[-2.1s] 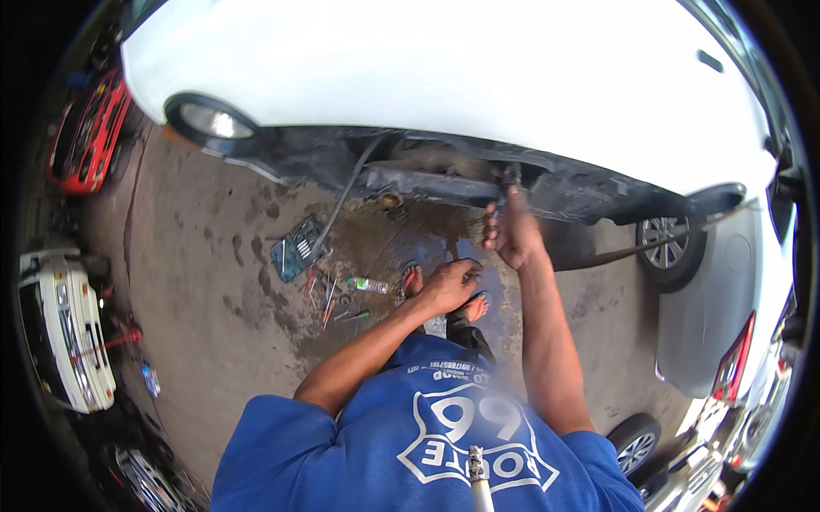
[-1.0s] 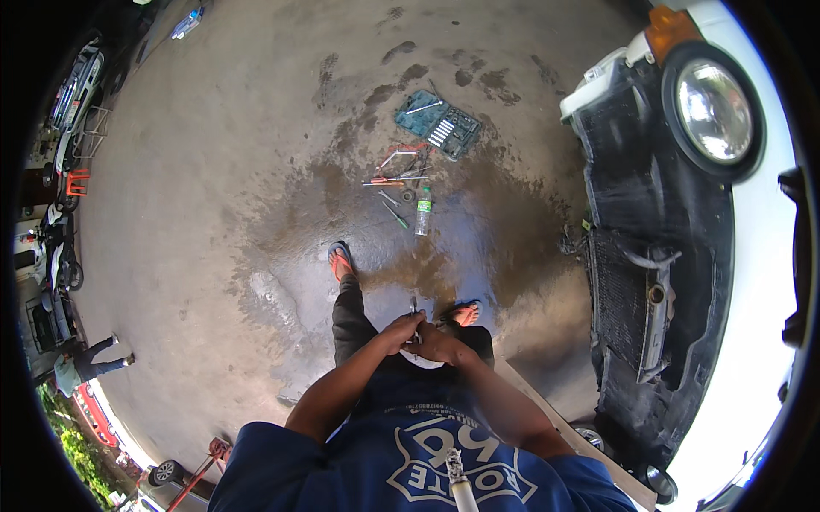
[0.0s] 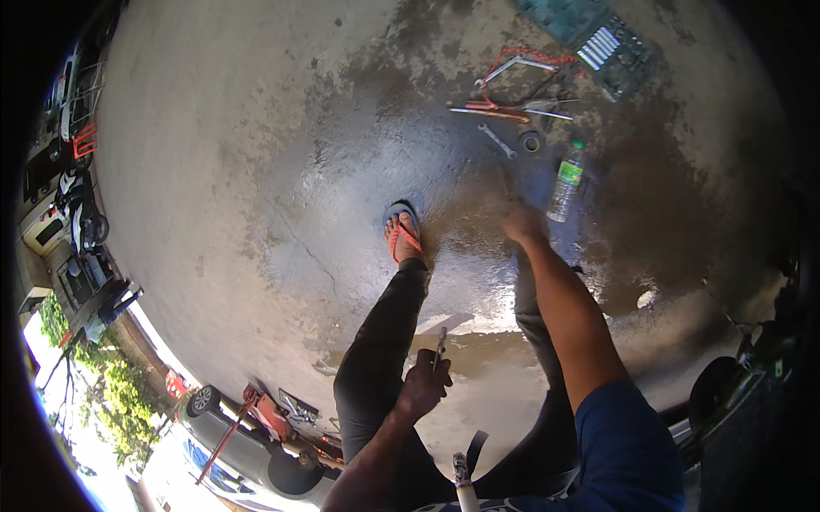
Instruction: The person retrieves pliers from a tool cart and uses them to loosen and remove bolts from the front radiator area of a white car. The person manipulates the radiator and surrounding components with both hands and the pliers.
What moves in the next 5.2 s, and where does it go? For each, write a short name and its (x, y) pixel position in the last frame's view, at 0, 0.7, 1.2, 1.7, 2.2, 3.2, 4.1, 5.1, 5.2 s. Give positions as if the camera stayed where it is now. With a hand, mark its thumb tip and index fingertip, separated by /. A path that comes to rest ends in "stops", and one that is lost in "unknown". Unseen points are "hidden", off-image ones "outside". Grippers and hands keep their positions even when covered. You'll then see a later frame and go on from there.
silver slip-joint pliers: (439, 351) outside hidden hidden hidden hidden hidden hidden hidden
green-handled screwdriver: (554, 250) (629, 489) (626, 496) (623, 503) (627, 495) (640, 477) outside hidden outside
left hand: (447, 362)/(438, 366) outside unknown
right hand: (508, 214)/(515, 205) (609, 489)/(607, 482) outside/(562, 511) (611, 507)/(620, 497) (620, 502)/(628, 486) (632, 485)/(642, 473) outside unknown

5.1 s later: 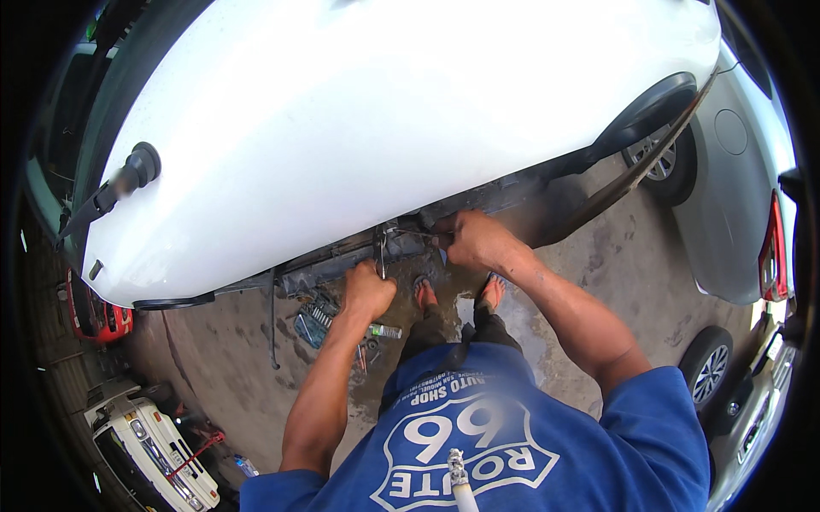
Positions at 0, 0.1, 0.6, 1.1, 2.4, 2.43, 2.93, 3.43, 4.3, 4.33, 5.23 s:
silver slip-joint pliers: (382, 251) (382, 251) (375, 249) (368, 251) (366, 250) (366, 251) (372, 251) (367, 250) (369, 253) (369, 247) (331, 248)
green-handled screwdriver: (429, 236) (429, 236) (426, 238) (452, 222) (433, 217) (431, 217) (421, 228) (425, 223) (421, 236) (422, 231) (433, 225)
left hand: (386, 279)/(376, 280) (388, 279)/(377, 280) (383, 270)/(374, 272) (374, 275)/(367, 277) (369, 277)/(364, 276) (370, 277)/(364, 276) (379, 278)/(371, 279) (374, 278)/(367, 278) (378, 276)/(373, 277) (378, 274)/(373, 276) (344, 255)/(337, 256)
right hand: (442, 242)/(437, 234) (439, 249)/(435, 242) (434, 250)/(432, 243) (463, 224)/(460, 224) (449, 218)/(447, 210) (449, 218)/(447, 210) (437, 227)/(437, 220) (441, 227)/(436, 220) (428, 245)/(436, 243) (428, 243)/(436, 240) (441, 238)/(448, 230)

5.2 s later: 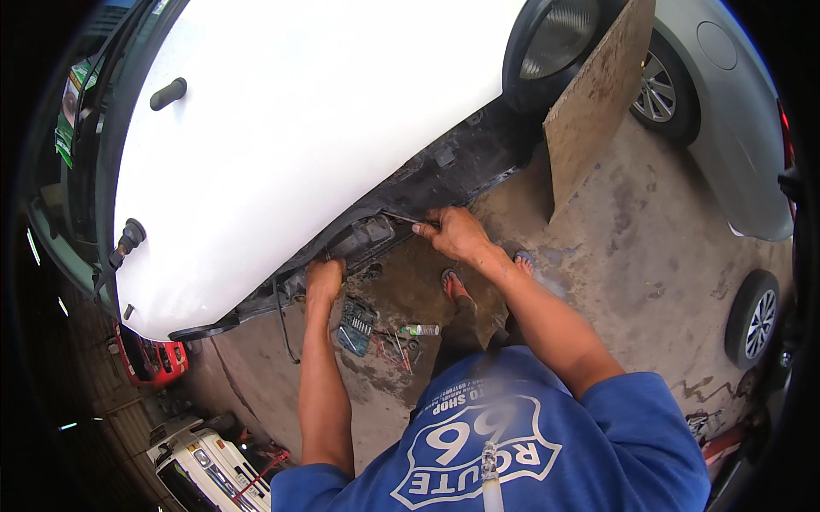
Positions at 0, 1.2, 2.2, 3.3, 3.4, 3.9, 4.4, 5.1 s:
silver slip-joint pliers: (327, 260) (436, 404) (302, 296) (300, 292) (296, 289) (292, 288) (291, 294) (351, 345)
green-handled screwdriver: (410, 220) (430, 246) (381, 222) (398, 223) (394, 225) (384, 226) (387, 233) (438, 291)
car radiator with fan shroud: (346, 250) (346, 250) (345, 259) (341, 259) (342, 259) (342, 258) (337, 262) (370, 289)
left hand: (338, 264)/(335, 267) (443, 412)/(444, 400) (311, 291)/(313, 288) (302, 296)/(308, 292) (301, 292)/(307, 290) (315, 277)/(298, 285) (311, 286)/(297, 291) (364, 334)/(340, 336)
right hand: (418, 231)/(429, 222) (435, 264)/(443, 255) (393, 236)/(385, 207) (397, 237)/(392, 205) (402, 238)/(391, 205) (408, 237)/(395, 212) (407, 243)/(395, 216) (449, 292)/(437, 267)

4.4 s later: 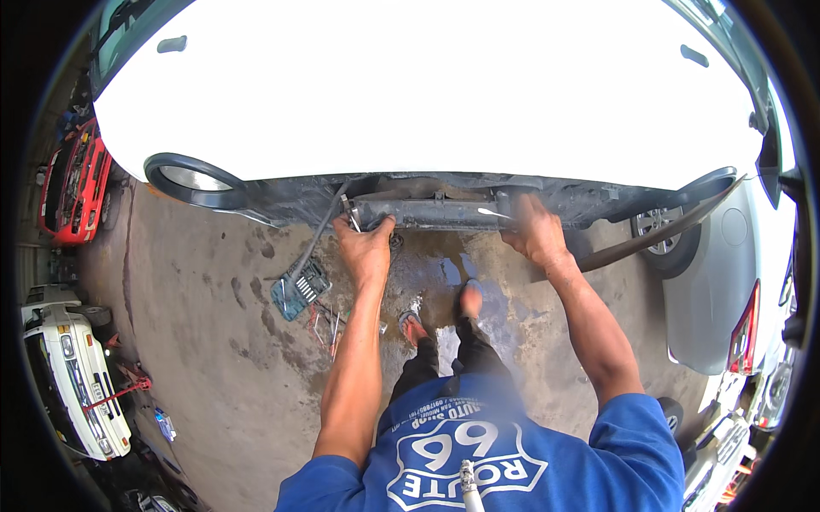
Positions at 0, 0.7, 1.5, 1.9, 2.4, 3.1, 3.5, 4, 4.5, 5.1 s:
silver slip-joint pliers: (350, 214) (381, 306) (405, 319) (405, 316) (412, 319) (404, 321) (400, 323) (403, 334) (398, 337) (390, 337)
green-handled screwdriver: (497, 215) (503, 291) (522, 294) (538, 311) (529, 333) (516, 360) (505, 369) (503, 377) (493, 378) (492, 379)
car radiator with fan shroud: (432, 211) (436, 257) (445, 267) (434, 268) stops
left hand: (389, 218)/(356, 214) (406, 300)/(371, 291) (427, 317)/(393, 305) (430, 316)/(399, 304) (433, 322)/(406, 311) (426, 323)/(403, 312) (418, 326)/(395, 309) (416, 336)/(398, 307) (411, 339)/(392, 306) (402, 342)/(384, 315)
right hand: (509, 234)/(519, 206) (510, 296)/(519, 269) (522, 304)/(531, 275) (538, 326)/(550, 295) (537, 369)/(543, 350) (515, 376)/(523, 363) (505, 386)/(514, 373) (506, 394)/(512, 382) (497, 397)/(503, 384) (496, 397)/(500, 385)

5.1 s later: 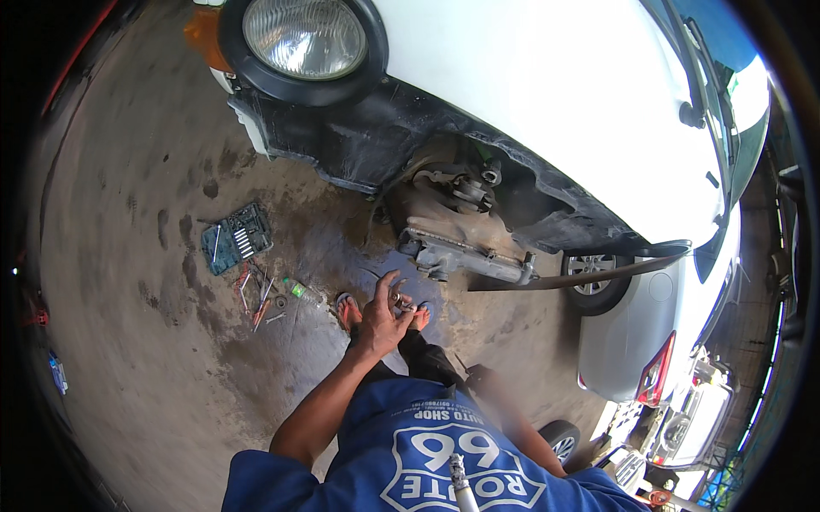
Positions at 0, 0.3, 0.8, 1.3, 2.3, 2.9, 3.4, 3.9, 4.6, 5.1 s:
silver slip-joint pliers: (398, 302) (364, 321) (395, 340) (440, 339) (413, 327) (443, 341) (505, 224) (486, 231) (464, 281) (482, 261)
green-handled screwdriver: (463, 365) hidden hidden hidden (419, 362) (430, 368) (405, 304) (410, 315) (396, 343) (384, 348)
car radiator with fan shroud: (461, 239) (461, 239) (461, 239) (461, 239) (461, 239) (461, 239) (461, 239) (440, 252) stops
left hand: (411, 309)/(397, 277) (375, 318)/(370, 317) (406, 347)/(394, 332) (452, 349)/(436, 331) (390, 298)/(420, 306) (422, 320)/(431, 300) (404, 235)/(403, 258) (377, 263)/(384, 275) (390, 293)/(383, 297) (380, 295)/(361, 293)
right hand: (467, 383)/(468, 372) (465, 387)/(465, 374) (464, 382)/(461, 369) (488, 379)/(481, 366) (443, 336)/(446, 311) (435, 357)/(437, 363) (507, 238)/(510, 232) (494, 244)/(493, 237) (476, 285)/(475, 278) (485, 267)/(484, 255)

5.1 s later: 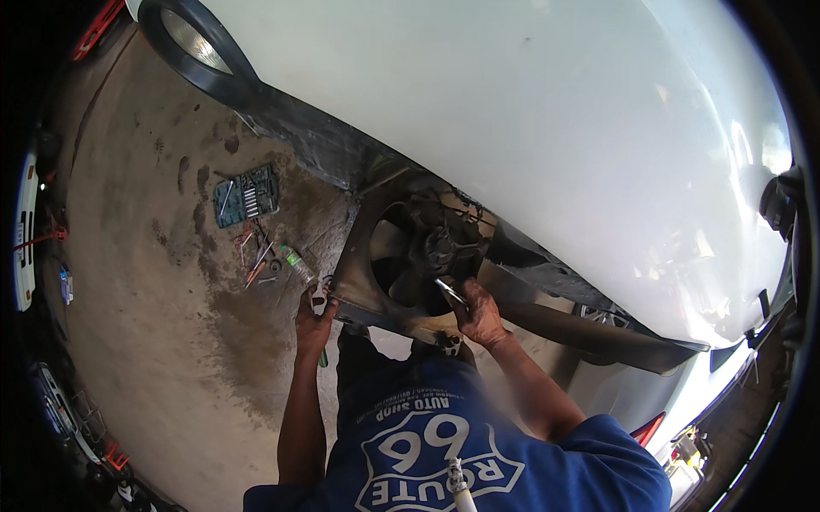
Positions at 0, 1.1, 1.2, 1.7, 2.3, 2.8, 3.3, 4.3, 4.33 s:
silver slip-joint pliers: (451, 293) (487, 241) (491, 240) (482, 267) (471, 257) (457, 255) (452, 265) (441, 272) (442, 272)
green-handled screwdriver: (323, 352) hidden hidden (412, 245) (395, 242) (397, 251) (397, 257) (394, 263) (394, 264)
car radiator with fan shroud: (404, 275) (410, 280) (408, 278) (401, 282) (431, 300) stops
left hand: (331, 299)/(317, 290) (381, 267)/(378, 254) (394, 264)/(391, 251) (425, 242)/(428, 238) (434, 205)/(428, 211) (432, 223)/(433, 223) (431, 230)/(429, 227) (433, 236)/(427, 236) (433, 236)/(426, 237)
right hand: (451, 300)/(456, 286) (468, 240)/(471, 235) (471, 237)/(474, 231) (464, 255)/(466, 250) (453, 248)/(455, 242) (444, 251)/(438, 252) (445, 226)/(450, 229) (439, 232)/(438, 234) (440, 232)/(438, 234)

